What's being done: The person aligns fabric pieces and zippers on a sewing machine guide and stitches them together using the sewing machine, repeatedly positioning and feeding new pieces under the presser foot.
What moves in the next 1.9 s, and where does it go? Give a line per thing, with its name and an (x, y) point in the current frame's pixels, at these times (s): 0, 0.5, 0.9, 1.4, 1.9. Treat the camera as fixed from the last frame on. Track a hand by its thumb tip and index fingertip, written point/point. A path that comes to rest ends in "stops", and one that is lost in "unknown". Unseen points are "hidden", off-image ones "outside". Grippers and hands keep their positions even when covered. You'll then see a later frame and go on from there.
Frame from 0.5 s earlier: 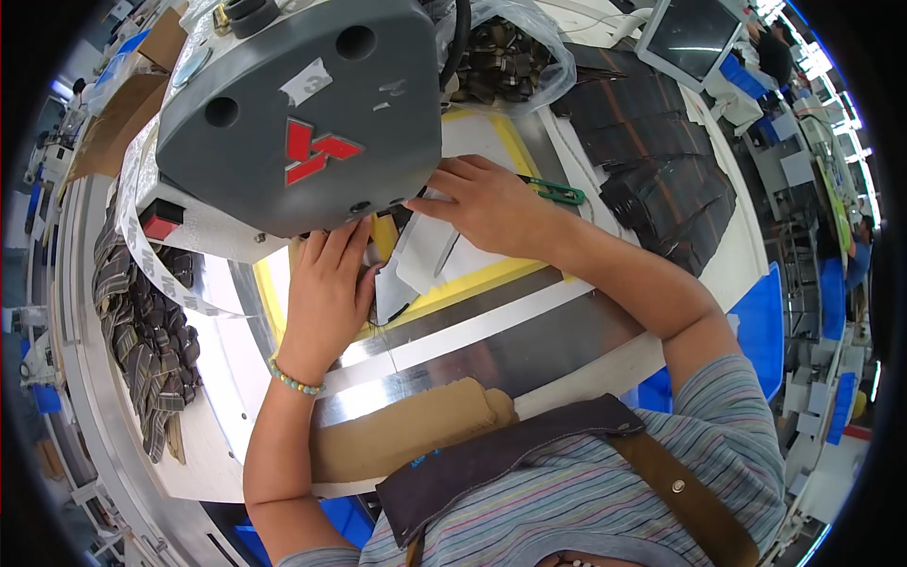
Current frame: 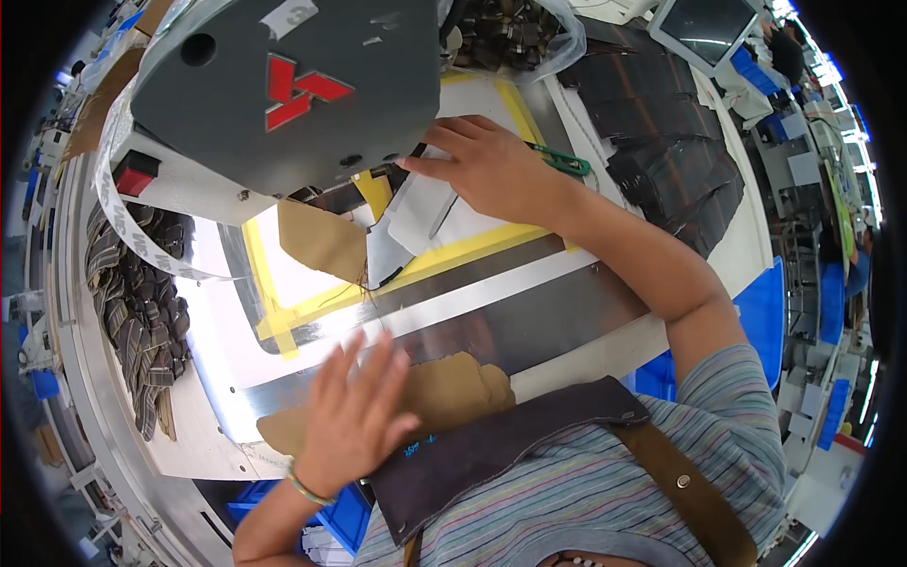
stack of tan fabric pieces: (394, 405) (393, 366) stops
left hand: (414, 416)/(400, 355) (419, 368)/(399, 301) (377, 328)/(365, 285) (341, 217)/(328, 192) (342, 216)/(323, 185)

